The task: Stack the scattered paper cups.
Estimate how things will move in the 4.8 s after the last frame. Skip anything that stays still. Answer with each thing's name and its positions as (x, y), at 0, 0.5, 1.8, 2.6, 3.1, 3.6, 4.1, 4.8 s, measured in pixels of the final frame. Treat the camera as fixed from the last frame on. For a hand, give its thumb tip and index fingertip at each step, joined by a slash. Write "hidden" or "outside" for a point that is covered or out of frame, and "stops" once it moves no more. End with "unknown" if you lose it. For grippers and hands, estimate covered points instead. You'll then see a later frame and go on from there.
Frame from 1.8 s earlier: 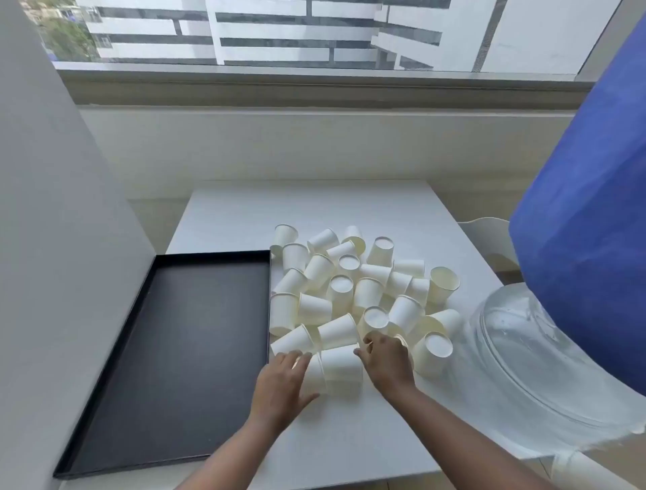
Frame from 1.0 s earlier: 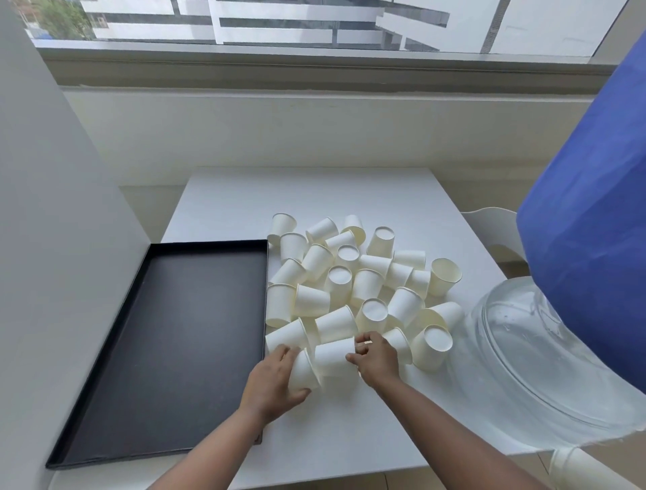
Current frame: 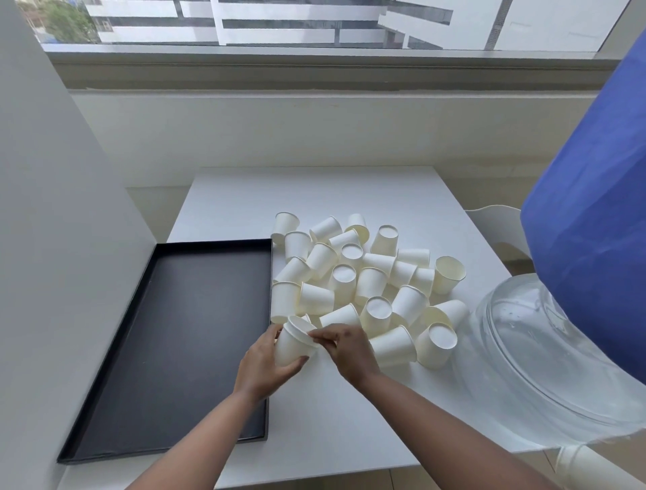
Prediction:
white paper cup: (291, 347) (266, 338) (268, 336) (276, 334) (274, 332) (281, 329) (287, 327) (299, 331)
white paper cup: (293, 334) (293, 334) (277, 314) hidden hidden hidden hidden hidden
white paper cup: (340, 317) (340, 317) (340, 317) (336, 322) (326, 325) (298, 298) (295, 307) hidden
left hand: (307, 358)/(289, 331) (282, 346)/(257, 326) (286, 347)/(257, 297) (291, 343)/(263, 301) (290, 340)/(265, 306) (298, 338)/(274, 301) (302, 340)/(282, 299) (312, 344)/(290, 303)
right hand: (316, 335)/(309, 329) (319, 325)/(318, 320) (297, 314)/(289, 305) (351, 312)/(357, 309) (345, 317)/(345, 307) (319, 292)/(316, 286) (312, 315)/(304, 308) (400, 331)/(409, 326)

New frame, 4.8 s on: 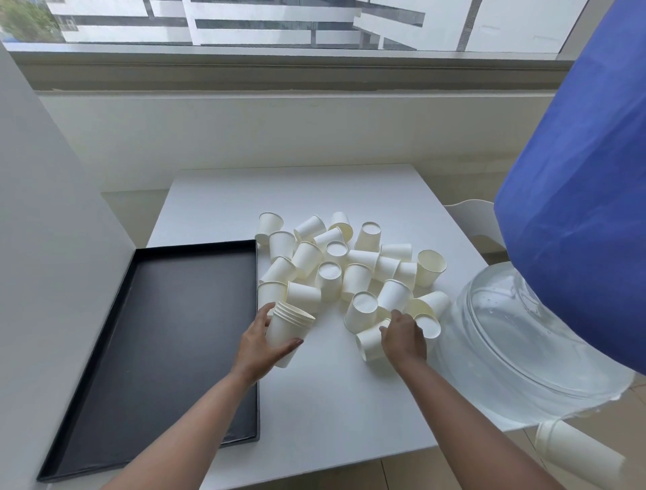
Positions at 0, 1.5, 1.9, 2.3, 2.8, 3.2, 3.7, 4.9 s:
white paper cup: (287, 329) (295, 330) (283, 325) (275, 327) (272, 318) (276, 311) (270, 317) (213, 324)
white paper cup: (373, 341) (303, 308) hidden hidden hidden hidden hidden hidden
white paper cup: (361, 311) (361, 311) (345, 317) (342, 317) (332, 304) (311, 250) (266, 278) hidden
left hand: (300, 342)/(276, 303) (306, 340)/(285, 296) (293, 337)/(271, 296) (286, 339)/(265, 301) (283, 331)/(261, 299) (290, 328)/(266, 298) (286, 325)/(262, 295) (240, 335)/(195, 300)
right hand: (385, 324)/(393, 319) (319, 313)/(311, 309) (354, 304)/(333, 290) (351, 314)/(341, 307) (348, 311)/(337, 287) (309, 270)/(311, 258) (273, 306)/(271, 281) (219, 307)/(225, 326)

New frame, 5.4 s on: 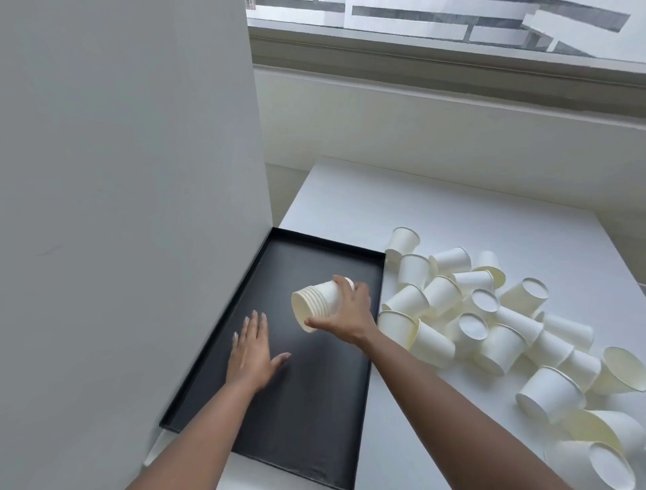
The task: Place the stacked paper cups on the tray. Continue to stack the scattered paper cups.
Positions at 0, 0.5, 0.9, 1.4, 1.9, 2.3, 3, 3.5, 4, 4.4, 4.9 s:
white paper cup: (321, 302) (288, 268) (283, 252) (277, 240) stops
white paper cup: (432, 345) (432, 345) (432, 345) (432, 345) (432, 345) (432, 345) (432, 345) (427, 341) (443, 346) (464, 333) (440, 302)
left hand: (290, 348)/(258, 309) (290, 344)/(254, 290) (295, 346)/(260, 291) (295, 343)/(261, 290) (294, 342)/(259, 289) (292, 343)/(257, 290) (288, 341)/(252, 292) (320, 320)/(301, 287) (417, 332)/(385, 295) (413, 337)/(380, 290) (411, 348)/(391, 294)
right hand: (304, 319)/(333, 275) (297, 298)/(280, 271) (299, 257)/(281, 236) (296, 244)/(277, 224) (288, 239)/(273, 225) (334, 271)/(322, 258) (387, 349)/(386, 325) (407, 361)/(415, 319) (430, 356)/(454, 317) (448, 330)/(475, 304) (433, 304)/(456, 278)

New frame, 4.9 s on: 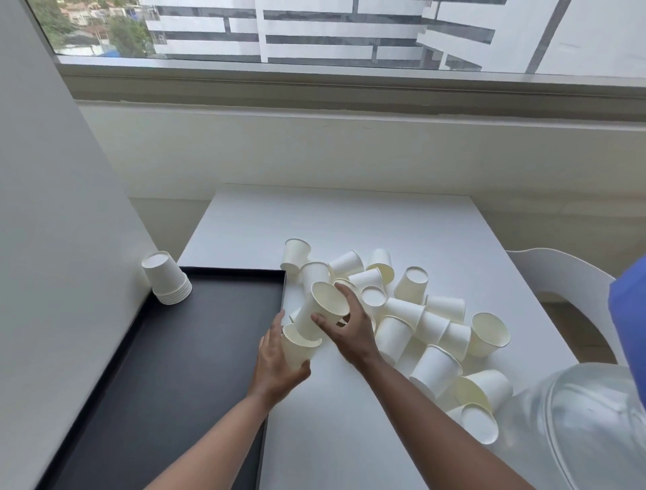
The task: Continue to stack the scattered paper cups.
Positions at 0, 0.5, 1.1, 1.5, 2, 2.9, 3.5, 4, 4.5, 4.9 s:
white paper cup: (300, 347) (300, 350) (286, 328) (282, 325) (299, 326) (292, 323) (270, 311) (280, 318) (285, 322) (283, 310)
white paper cup: (322, 310) (307, 333) hidden hidden hidden hidden hidden hidden hidden hidden
white paper cup: (358, 329) (358, 329) (349, 336) (348, 339) (323, 280) (298, 311) hidden hidden hidden hidden
white paper cup: (309, 314) (309, 314) (309, 314) (309, 314) hidden hidden (311, 322) (316, 279) (292, 302) hidden
left hand: (307, 362)/(283, 312) (316, 364)/(294, 305) (295, 347)/(271, 295) (293, 345)/(267, 294) (311, 350)/(290, 290) (305, 342)/(276, 280) (286, 331)/(254, 288) (291, 333)/(270, 289) (301, 329)/(276, 277) (295, 321)/(278, 277)
right hand: (312, 315)/(335, 283) (292, 335)/(311, 309) (363, 331)/(345, 303) (361, 341)/(350, 315) (316, 286)/(323, 278) (289, 311)/(300, 287) (319, 322)/(326, 306) (333, 271)/(331, 259) (303, 301)/(291, 293) (334, 292)/(333, 278)

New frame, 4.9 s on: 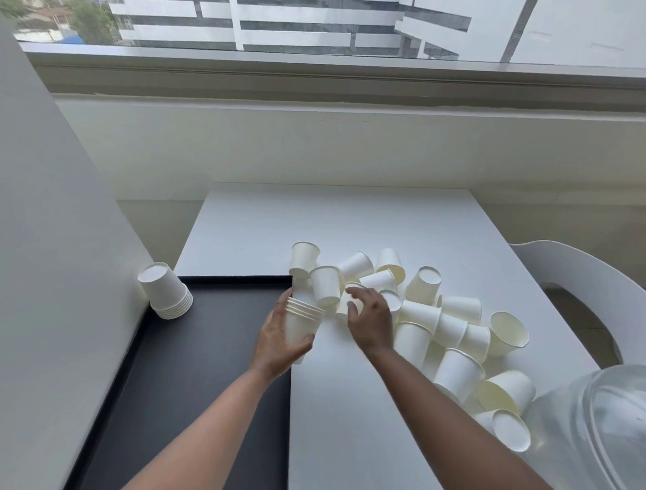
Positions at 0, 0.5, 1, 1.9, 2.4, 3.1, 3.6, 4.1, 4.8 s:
white paper cup: (301, 325) (298, 326) (297, 326) (304, 330) (298, 323) (293, 325) (299, 324) (288, 323) (257, 329)
white paper cup: (389, 304) (368, 323) (347, 296) (312, 296) (299, 301) hidden hidden hidden hidden
white paper cup: (349, 299) (349, 299) (349, 299) (349, 299) (349, 299) (336, 315) (307, 280) (280, 307) hidden
left hand: (313, 336)/(291, 288) (308, 337)/(287, 294) (307, 339)/(279, 294) (316, 344)/(287, 281) (313, 338)/(279, 283) (305, 339)/(269, 292) (311, 343)/(276, 291) (303, 341)/(268, 283) (277, 349)/(243, 308)
right hand: (351, 301)/(348, 286) (373, 332)/(367, 303) (338, 295)/(363, 288) (311, 294)/(314, 277) (308, 305)/(296, 298) (354, 307)/(356, 293) (330, 264)/(323, 253) (300, 306)/(290, 300) (260, 311)/(261, 332)

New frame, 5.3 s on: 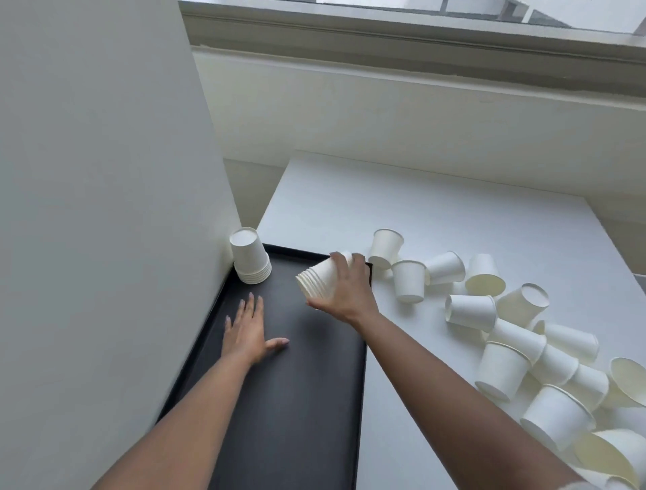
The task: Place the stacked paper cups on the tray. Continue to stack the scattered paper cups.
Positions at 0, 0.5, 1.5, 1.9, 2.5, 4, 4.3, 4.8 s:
white paper cup: (323, 278) (295, 264) (292, 256) (298, 256) stops
white paper cup: (501, 371) (501, 371) (501, 371) (501, 371) (494, 374) (435, 371) (435, 372) (456, 368)
white paper cup: (556, 417) (556, 417) (556, 417) (556, 417) (556, 417) (522, 407) (512, 357) (486, 346)
left hand: (289, 338)/(256, 293) (292, 337)/(257, 280) (292, 339)/(258, 280) (293, 339)/(260, 285) (352, 344)/(336, 303) (456, 387)/(435, 349) (455, 387)/(437, 347) (476, 386)/(462, 341)
right hand: (305, 302)/(332, 255) (307, 269)/(289, 244) (313, 259)/(291, 236) (338, 260)/(322, 238) (480, 344)/(494, 326) (551, 394)/(539, 380) (548, 355)/(539, 347) (509, 360)/(503, 340)

